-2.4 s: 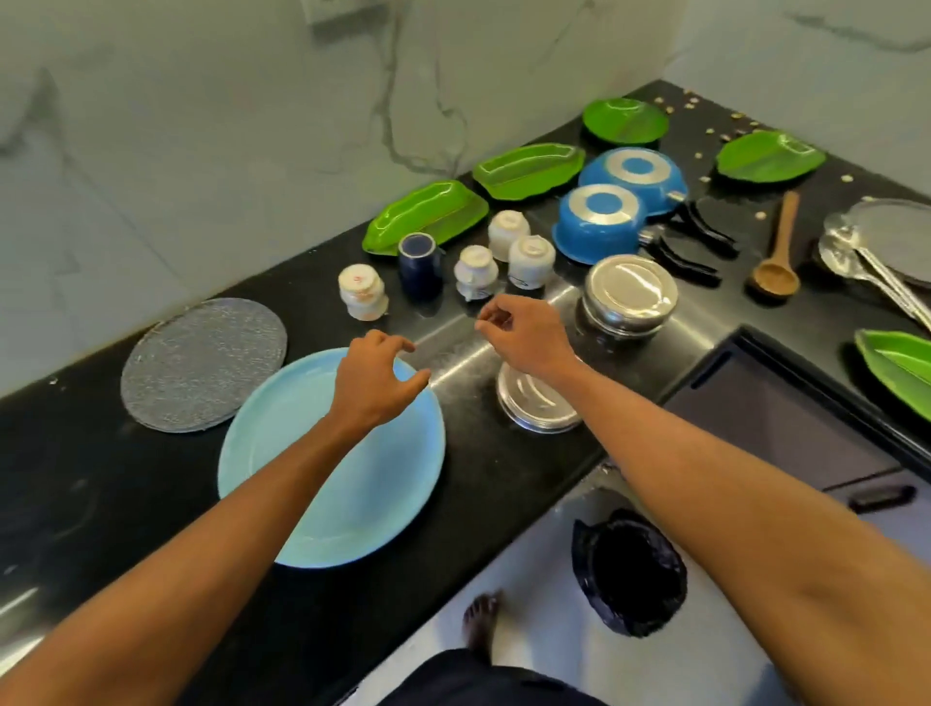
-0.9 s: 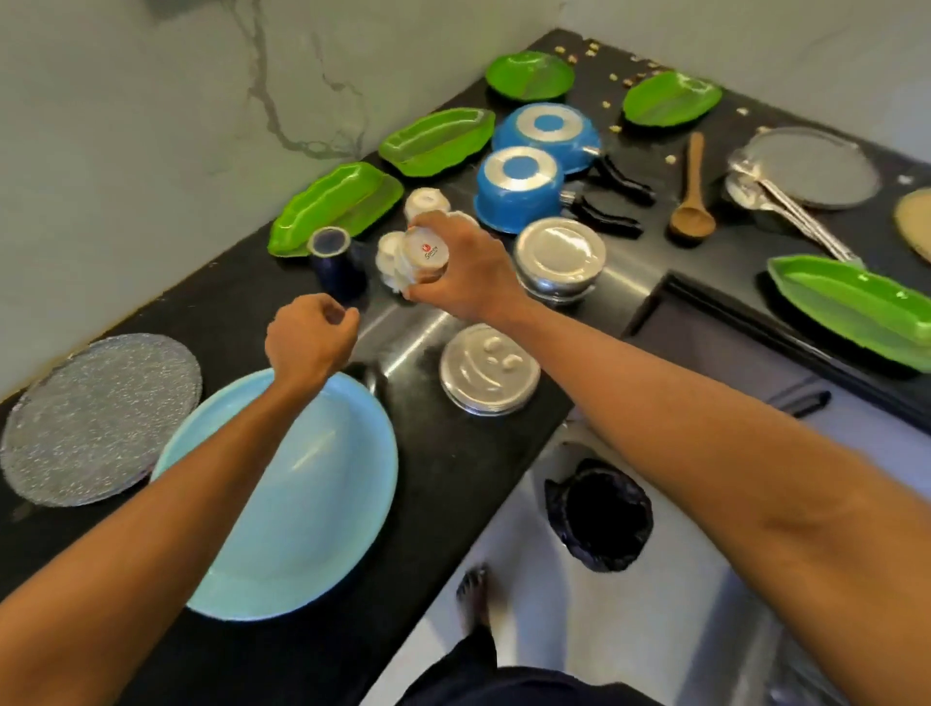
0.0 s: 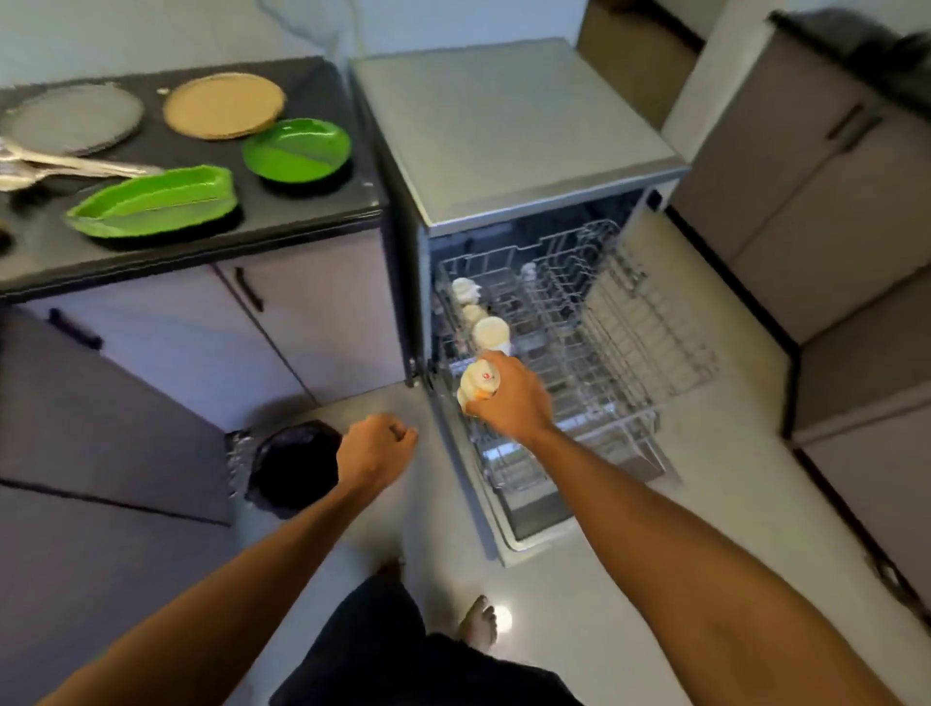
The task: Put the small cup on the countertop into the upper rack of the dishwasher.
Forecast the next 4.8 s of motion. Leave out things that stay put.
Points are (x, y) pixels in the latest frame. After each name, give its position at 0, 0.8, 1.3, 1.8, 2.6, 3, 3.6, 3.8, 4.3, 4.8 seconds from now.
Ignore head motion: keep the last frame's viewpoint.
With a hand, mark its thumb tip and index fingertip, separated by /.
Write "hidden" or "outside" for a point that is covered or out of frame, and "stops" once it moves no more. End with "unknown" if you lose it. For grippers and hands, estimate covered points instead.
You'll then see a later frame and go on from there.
small white cup with red mark: (479, 383) (533, 364) (509, 367) (500, 375) stops
left hand: (411, 434)/(402, 449) (490, 355)/(478, 359) (486, 349)/(477, 352) (482, 351)/(478, 352) (440, 372)/(446, 370) (315, 461)/(321, 460) outside outside outside outside
right hand: (467, 405)/(477, 363) (519, 372)/(542, 349) (504, 382)/(515, 355) (497, 389)/(505, 360) (505, 384)/(507, 379) (429, 432)/(427, 430) (9, 498)/outside outside outside outside

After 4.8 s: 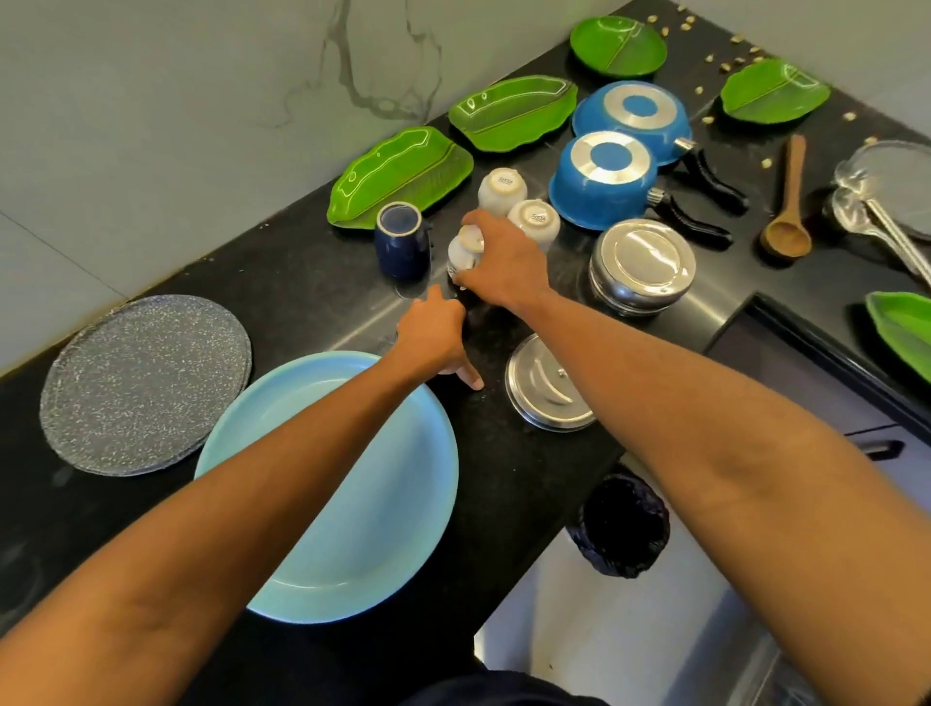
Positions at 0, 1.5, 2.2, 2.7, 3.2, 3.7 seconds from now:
small white cup: (465, 252) outside outside outside outside outside
left hand: (484, 385)/(456, 328) outside outside outside outside outside
right hand: (456, 271)/(466, 227) outside outside outside outside outside

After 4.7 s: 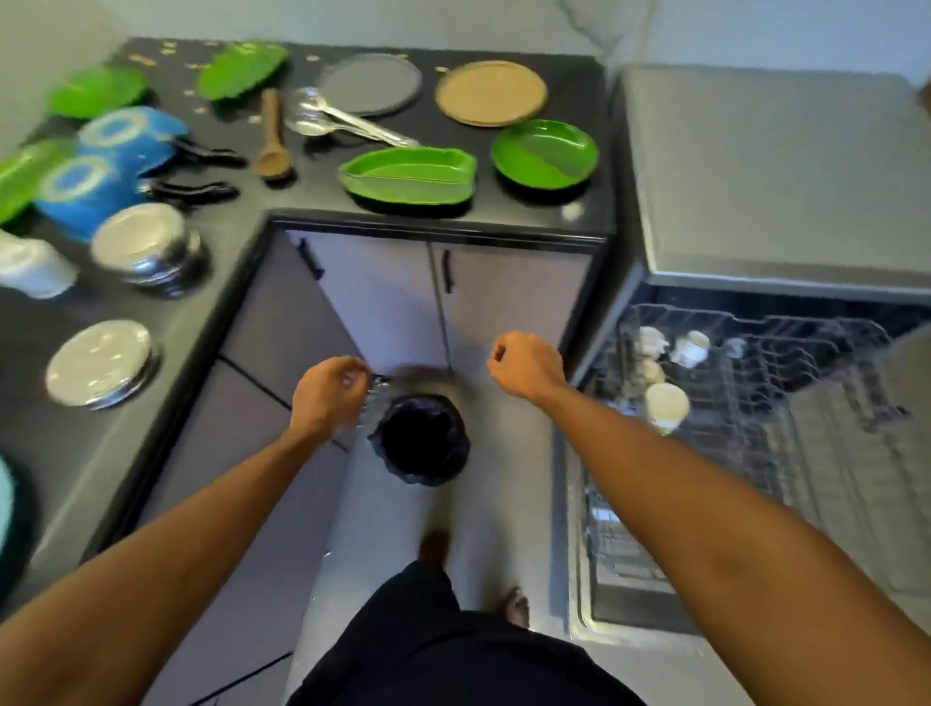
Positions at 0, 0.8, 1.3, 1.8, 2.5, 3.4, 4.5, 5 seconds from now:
dark blue mug: hidden outside outside outside (98, 261) (701, 430) (703, 362) (685, 368)
left hand: (363, 379)/(368, 378) outside (8, 391)/outside outside outside (588, 426)/(583, 431) (644, 347)/(623, 338) (640, 348)/(629, 345)
right hand: (495, 364)/(498, 370) (20, 296)/(28, 290) outside outside (100, 296)/(106, 231) (663, 448)/(711, 405) (688, 366)/(717, 352) (671, 369)/(702, 356)

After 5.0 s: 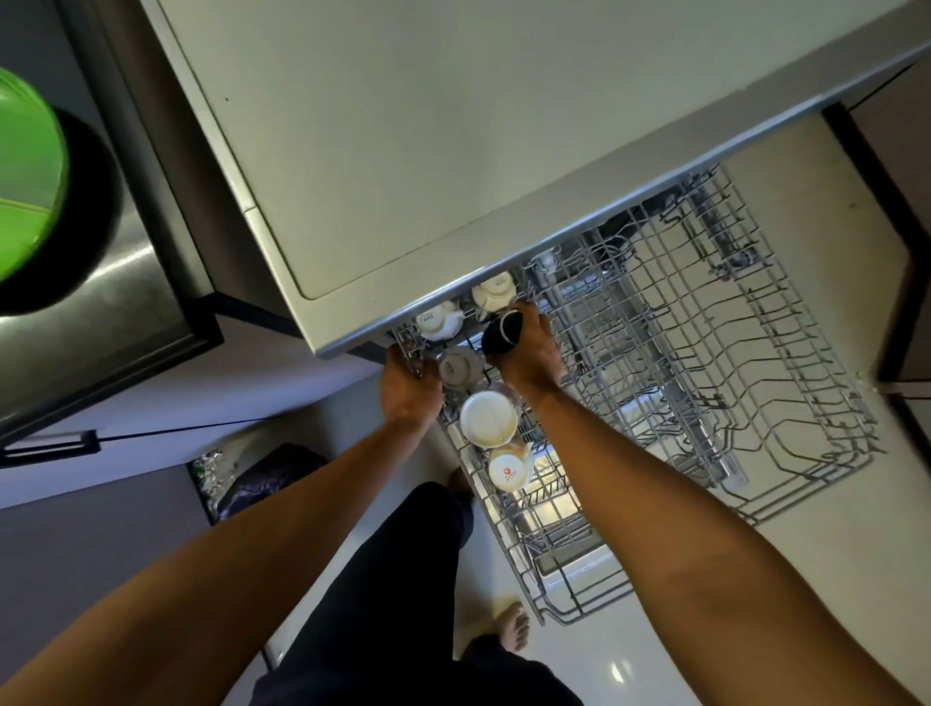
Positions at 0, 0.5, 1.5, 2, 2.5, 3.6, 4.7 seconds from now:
small white cup: outside outside outside outside outside outside (513, 578)
left hand: (429, 358)/(415, 353) (424, 380)/(417, 377) outside outside outside outside (377, 689)/outside
right hand: (484, 351)/(514, 307) (521, 365)/(539, 355) outside outside outside outside (487, 665)/(519, 575)

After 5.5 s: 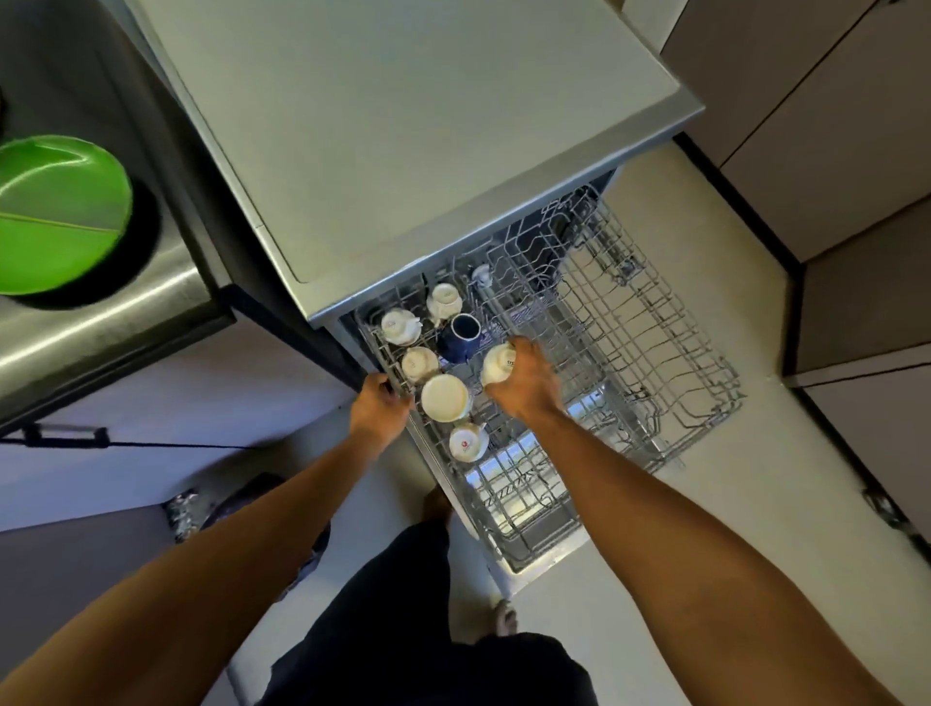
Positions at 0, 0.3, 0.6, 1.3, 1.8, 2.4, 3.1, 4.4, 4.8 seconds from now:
left hand: (411, 396)/(387, 382) (410, 386)/(390, 380) (410, 379)/(395, 382) (406, 388)/(396, 389) (353, 451)/(359, 454) outside outside outside outside
right hand: (480, 388)/(509, 340) (467, 381)/(492, 338) (471, 390)/(486, 345) (490, 386)/(494, 356) (487, 421)/(492, 408) (270, 618)/(262, 607) outside outside outside

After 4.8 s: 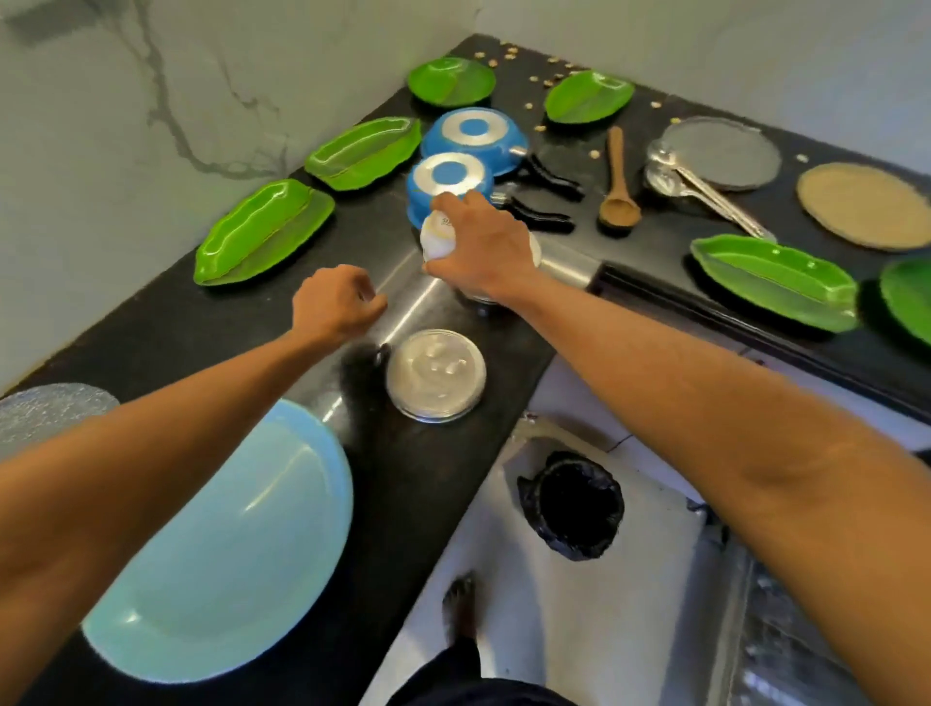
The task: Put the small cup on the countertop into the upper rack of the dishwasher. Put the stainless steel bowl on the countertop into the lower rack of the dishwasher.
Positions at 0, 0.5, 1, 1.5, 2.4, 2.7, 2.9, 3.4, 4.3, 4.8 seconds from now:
small white cup: (438, 237) (895, 499) outside outside outside outside outside outside outside hidden
left hand: (382, 298)/(369, 304) (720, 482)/(696, 487) outside outside outside/(930, 630) outside outside outside (560, 533)/(553, 552) (369, 456)/(361, 446)
right hand: (430, 262)/(439, 209) (828, 504)/(871, 457) outside outside outside outside outside outside (711, 542)/(697, 535) (445, 400)/(440, 374)

